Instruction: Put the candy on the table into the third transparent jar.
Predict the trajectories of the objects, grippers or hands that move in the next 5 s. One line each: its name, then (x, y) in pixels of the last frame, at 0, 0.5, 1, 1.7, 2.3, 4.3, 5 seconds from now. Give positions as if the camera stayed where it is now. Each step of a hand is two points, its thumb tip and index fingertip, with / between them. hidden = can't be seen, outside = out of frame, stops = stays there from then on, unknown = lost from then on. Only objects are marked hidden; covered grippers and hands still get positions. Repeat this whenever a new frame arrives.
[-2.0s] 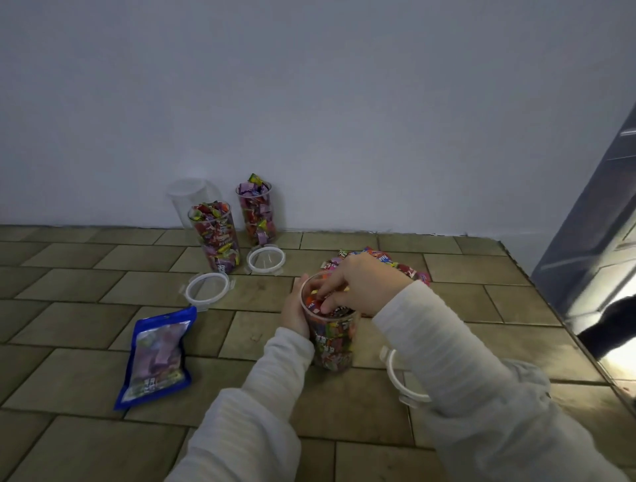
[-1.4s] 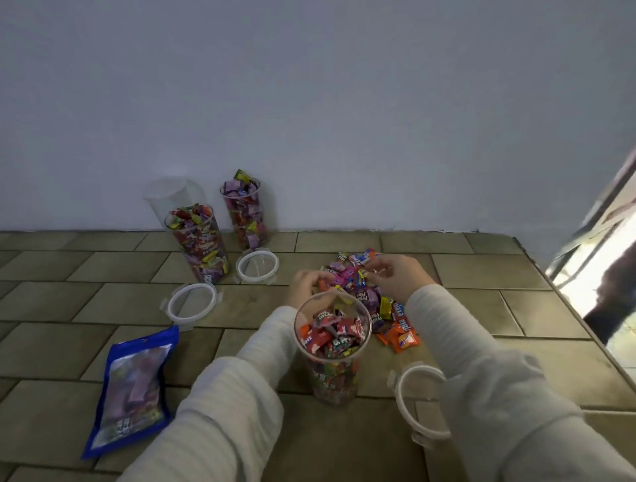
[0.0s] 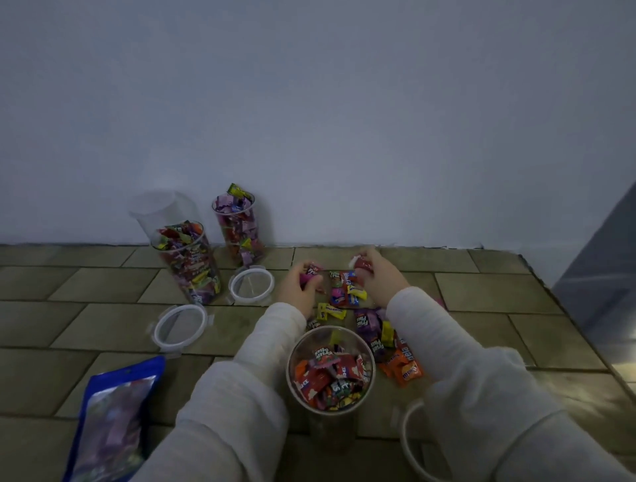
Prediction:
handful of pink and orange candies: (309, 276) (285, 266) (284, 300) (312, 352) (316, 353) hidden hidden
handful of red and orange candies: (362, 265) (365, 257) (368, 288) (370, 293) (342, 312) (327, 368) (327, 368)
left hand: (319, 275)/(322, 267) (301, 260)/(297, 250) (299, 289)/(296, 277) (307, 308)/(316, 307) (278, 309)/(337, 323) (325, 321)/(323, 295) (337, 305)/(339, 295)
right hand: (358, 269)/(355, 257) (353, 252)/(348, 235) (354, 279)/(355, 260) (355, 279)/(355, 265) (327, 306)/(321, 289) (352, 288)/(355, 269) (356, 287)/(345, 273)

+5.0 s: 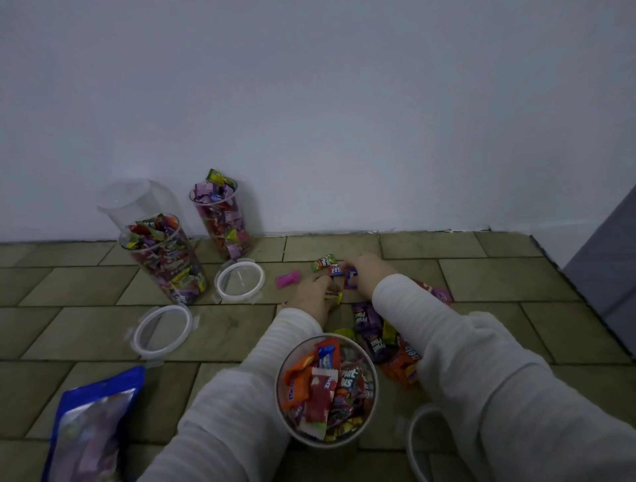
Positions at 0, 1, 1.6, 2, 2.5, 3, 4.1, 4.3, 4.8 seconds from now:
handful of yellow candies: (333, 296) (286, 272) (293, 335) (322, 382) (322, 382) hidden hidden hidden hidden
handful of red, blue and yellow candies: (348, 275) (356, 262) (356, 299) (355, 302) (339, 347) (313, 378) (315, 386) (317, 394) (324, 376)
left hand: (334, 299)/(335, 289) (297, 266)/(295, 261) (291, 329)/(299, 334) (273, 333)/(310, 326) (246, 333)/(320, 330) (271, 327)/(329, 336) (276, 325)/(327, 341) (275, 324)/(325, 337) (330, 429)/(315, 357)
right hand: (354, 279)/(342, 263) (344, 256)/(336, 247) (350, 291)/(346, 278) (346, 292)/(341, 277) (324, 346)/(323, 333) (319, 385)/(316, 374) (297, 396)/(293, 361) (298, 402)/(295, 369) (434, 407)/(428, 372)

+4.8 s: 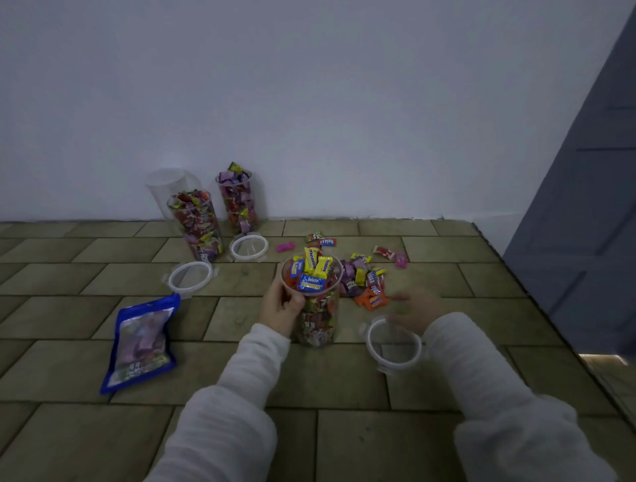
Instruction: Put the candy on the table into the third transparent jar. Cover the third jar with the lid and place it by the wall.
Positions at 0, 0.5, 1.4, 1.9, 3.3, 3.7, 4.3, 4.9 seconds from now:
clear plastic jar: (314, 302) (306, 299) (115, 239) (114, 216) (155, 227) stops
round clear clip lid: (394, 343) (378, 333) (169, 269) (130, 274) (134, 283) stops
clear plastic jar: (172, 195) (172, 195) (172, 195) (172, 195) (173, 196) (159, 187) (104, 127) (248, 227)
round clear clip lid: (166, 178) (166, 178) (166, 178) (166, 178) (169, 178) (155, 169) (106, 89) (247, 184)
handful of red, blue and yellow candies: (311, 272) (302, 269) (95, 211) (98, 192) (146, 201) stops
left hand: (313, 282)/(306, 271) (324, 306)/(299, 268) (139, 237)/(100, 219) (131, 215)/(100, 195) (158, 217)/(163, 204) (155, 203)/(158, 194) (96, 133)/(100, 117) (248, 226)/(243, 208)
right hand: (387, 317)/(385, 300) (392, 311)/(386, 309) (195, 254)/(194, 253) (154, 264)/(155, 263) (171, 173)/(187, 171) (156, 165)/(170, 163) (120, 83)/(138, 101) (266, 171)/(273, 186)

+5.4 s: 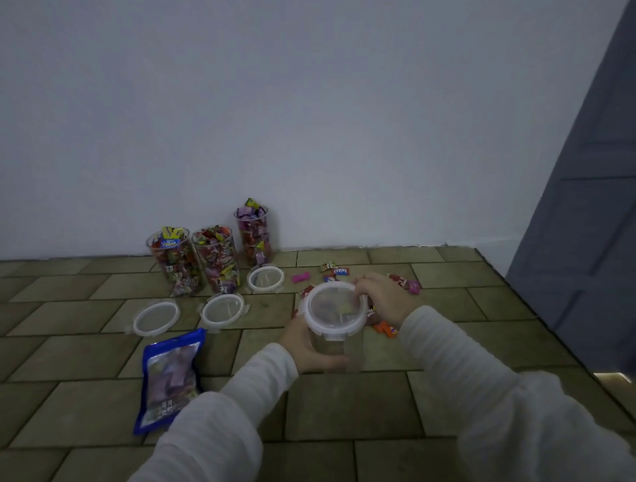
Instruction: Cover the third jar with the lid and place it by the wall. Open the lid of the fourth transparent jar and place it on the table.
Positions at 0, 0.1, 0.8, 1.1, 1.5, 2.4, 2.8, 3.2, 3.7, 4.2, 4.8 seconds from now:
round clear clip lid: (335, 308) (340, 310) (343, 310) (345, 312) (347, 313) (339, 318) (336, 319) (347, 304) (347, 303) (408, 294) (413, 363)
left hand: (350, 361)/(340, 306) (350, 363)/(341, 312) (350, 366)/(333, 323) (347, 369)/(339, 327) (345, 368)/(335, 328) unknown
right hand: (345, 291)/(348, 299) (356, 283)/(351, 301) (337, 284)/(347, 299) (341, 290)/(347, 300) (325, 289)/(331, 275) unknown

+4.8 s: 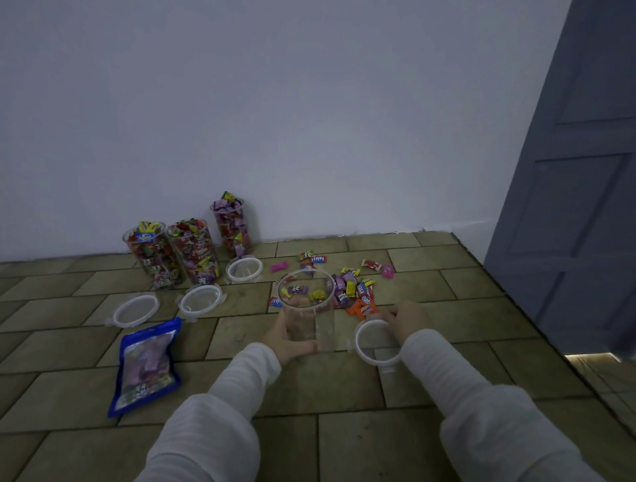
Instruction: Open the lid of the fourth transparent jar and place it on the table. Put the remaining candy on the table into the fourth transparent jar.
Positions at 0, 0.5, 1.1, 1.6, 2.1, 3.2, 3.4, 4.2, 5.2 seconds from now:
handful of purple and pink candies: hidden hidden (339, 285) (336, 281) (330, 281) (267, 223) (281, 239) (289, 268) (318, 344)
handful of orange and blue candies: (362, 297) (362, 297) (361, 291) (353, 279) (351, 283) (340, 230) (336, 236) (335, 248) (329, 259)
left hand: (327, 351)/(308, 312) (285, 321)/(294, 303) (340, 300)/(337, 273) (348, 286)/(339, 273) (335, 282)/(331, 270) (271, 211)/(279, 218) (288, 229)/(292, 231) (311, 256)/(301, 262) (273, 277)/(313, 290)
right hand: (386, 314)/(384, 324) (366, 288)/(372, 297) (348, 309)/(350, 265) (340, 281)/(346, 266) (341, 279)/(345, 266) (332, 194)/(325, 210) (329, 199)/(320, 217) (329, 213)/(325, 229) (309, 232)/(311, 244)

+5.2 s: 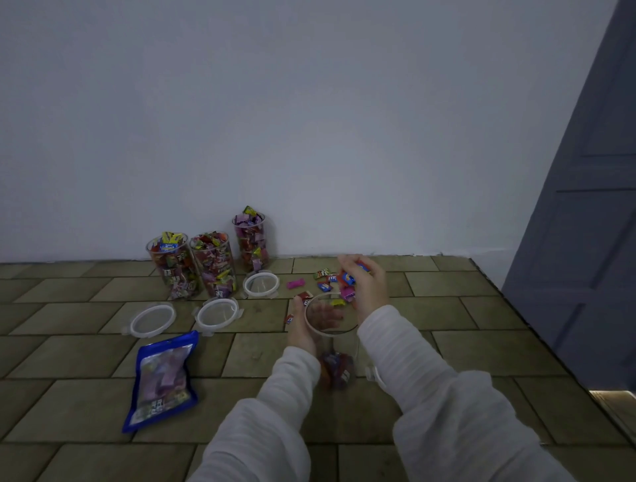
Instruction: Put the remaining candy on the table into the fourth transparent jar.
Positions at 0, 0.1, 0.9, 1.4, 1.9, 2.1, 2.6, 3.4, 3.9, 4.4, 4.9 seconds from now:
handful of orange and blue candies: (351, 281) (348, 282) (333, 361) stops
handful of yellow and purple candies: hidden hidden hidden (304, 306) (309, 301) (312, 296) (315, 297) (307, 249) (291, 245) (305, 259) (306, 275)
handful of yellow and pink candies: hidden hidden hidden (342, 300) (340, 296) (341, 288) (339, 292) (357, 243) (354, 252) (348, 262) (350, 263)
left hand: (295, 296)/(335, 312) (296, 296)/(334, 312) (301, 295)/(334, 310) (313, 313)/(304, 296) (318, 303)/(313, 292) (320, 299)/(314, 293) (319, 300)/(315, 295) (315, 252)/(310, 245) (303, 231)/(297, 228) (316, 250)/(310, 247) (320, 287)/(322, 266)
right hand: (338, 255)/(340, 268) (338, 257)/(340, 270) (349, 250)/(340, 261) (349, 276)/(350, 277) (330, 299)/(339, 281) (334, 292)/(335, 282) (335, 293)/(341, 287) (349, 235)/(346, 239) (345, 239)/(346, 244) (337, 249)/(338, 252) (339, 250)/(339, 254)

